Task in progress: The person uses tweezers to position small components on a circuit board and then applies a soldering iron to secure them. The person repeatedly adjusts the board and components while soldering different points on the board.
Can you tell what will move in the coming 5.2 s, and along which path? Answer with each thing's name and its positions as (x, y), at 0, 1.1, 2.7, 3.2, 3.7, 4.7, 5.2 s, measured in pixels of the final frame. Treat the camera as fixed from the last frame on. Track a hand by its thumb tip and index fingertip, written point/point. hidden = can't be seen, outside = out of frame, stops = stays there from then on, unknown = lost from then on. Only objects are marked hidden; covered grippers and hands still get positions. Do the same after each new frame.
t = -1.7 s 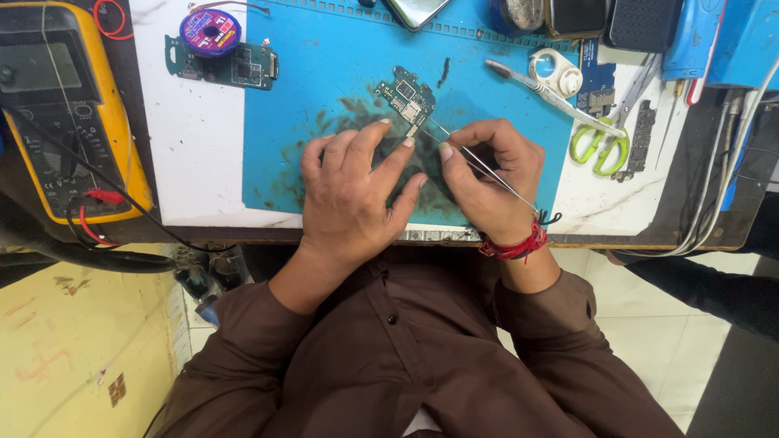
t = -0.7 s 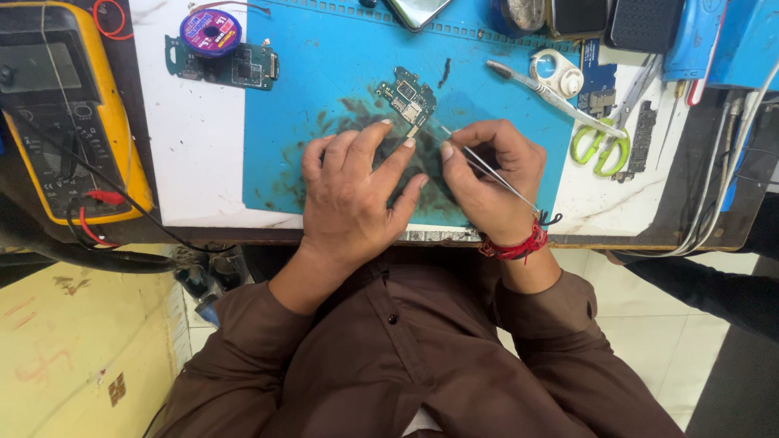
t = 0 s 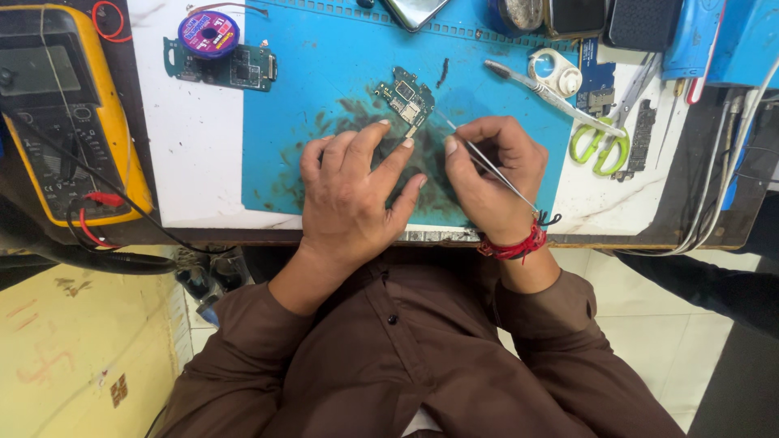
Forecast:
metal tweezers: (491, 168) (479, 187) hidden hidden (692, 41) (677, 89) (679, 92)
black smartphone with gold edge: (576, 15) (576, 15) hidden hidden (625, 42) (634, 46) (634, 46)
left hand: (420, 181)/(406, 144) (408, 183)/(408, 168) (418, 192)/(397, 191) stops
right hand: (453, 138)/(464, 136) (441, 182)/(454, 166) unknown

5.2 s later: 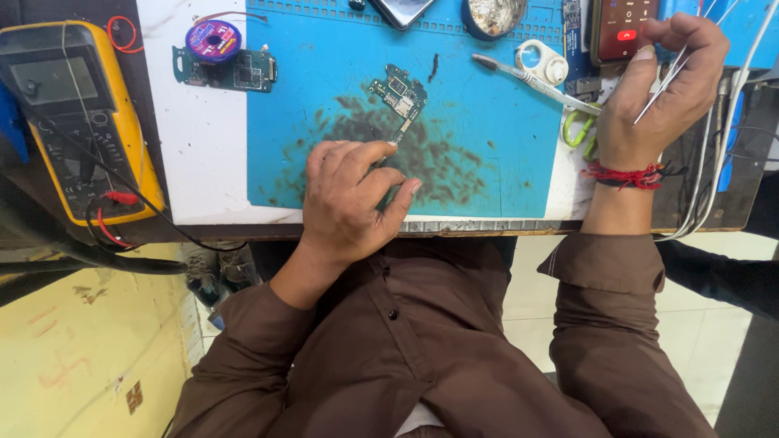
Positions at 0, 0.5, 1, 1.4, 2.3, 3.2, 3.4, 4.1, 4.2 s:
metal tweezers: (672, 73) (667, 73) (667, 73) (666, 74) (666, 74) (640, 69) (654, 71) stops
right hand: (652, 54)/(671, 27) (650, 58)/(660, 31) (649, 63)/(660, 33) (648, 63)/(659, 33) (650, 58)/(662, 33) (601, 42)/(651, 7) (614, 42)/(662, 11) (603, 44)/(666, 12) (598, 48)/(661, 11)

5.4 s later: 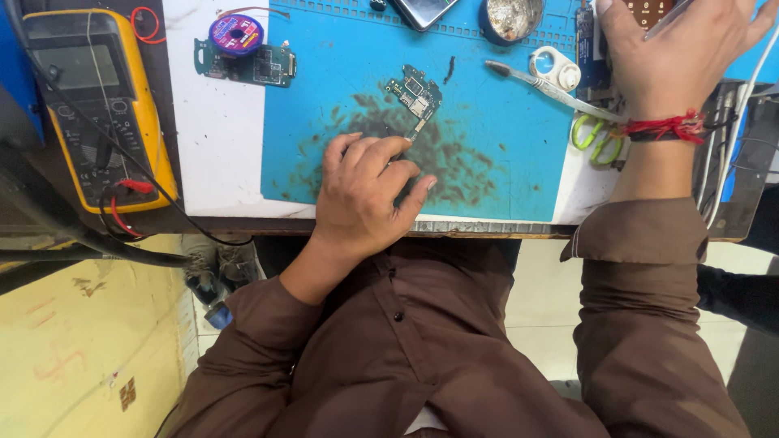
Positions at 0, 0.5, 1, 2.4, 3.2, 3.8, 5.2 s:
metal tweezers: (669, 16) (664, 21) hidden (548, 210) (557, 55) (568, 58) (488, 165)
black smartphone with gold edge: (645, 17) (632, 21) (630, 12) stops
left hand: (430, 182)/(412, 174) (430, 182)/(411, 173) (430, 181)/(412, 174) (418, 181)/(405, 160) (420, 179)/(407, 158) (421, 177)/(406, 157) (419, 174)/(401, 140)
right hand: (616, 23)/outside (601, 33)/outside unknown

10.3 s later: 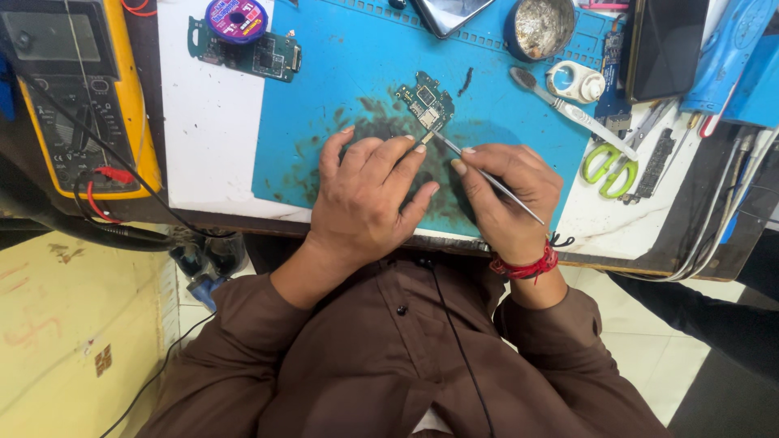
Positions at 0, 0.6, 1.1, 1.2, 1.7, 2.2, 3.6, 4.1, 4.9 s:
metal tweezers: (489, 178) (493, 182) (466, 239) (458, 249) (247, 336) outside (378, 115) stops
soldering iron: hidden hidden hidden hidden hidden (396, 70) (509, 209) (505, 210) (500, 210)
left hand: (431, 187)/(417, 148) (431, 187)/(418, 149) (414, 195)/(434, 168) (399, 214)/(420, 189) (318, 300)/(302, 286) (183, 432)/(127, 433) (423, 123)/(407, 115) stops
right hand: (461, 164)/(469, 153) (464, 164)/(471, 156) (430, 210)/(444, 203) (408, 226)/(418, 213) unknown

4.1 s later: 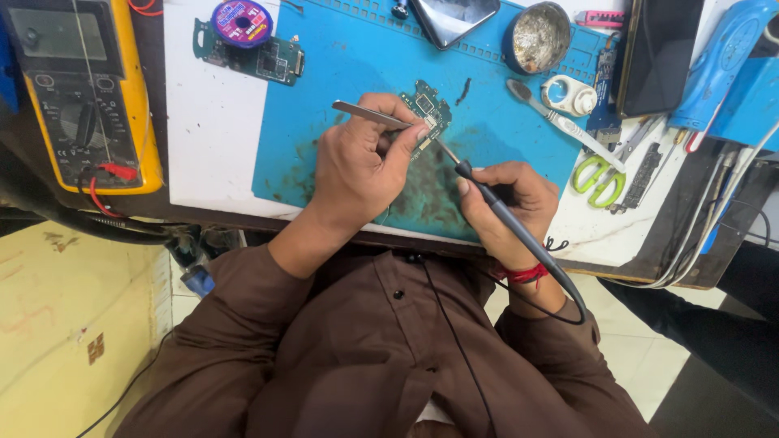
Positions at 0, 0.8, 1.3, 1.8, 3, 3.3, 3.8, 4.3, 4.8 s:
right hand: (466, 180)/(478, 177) (463, 179)/(476, 177) (464, 179)/(476, 175) (463, 178)/(475, 173) (467, 175)/(479, 170) (468, 175)/(481, 170) (468, 172)/(480, 165) stops

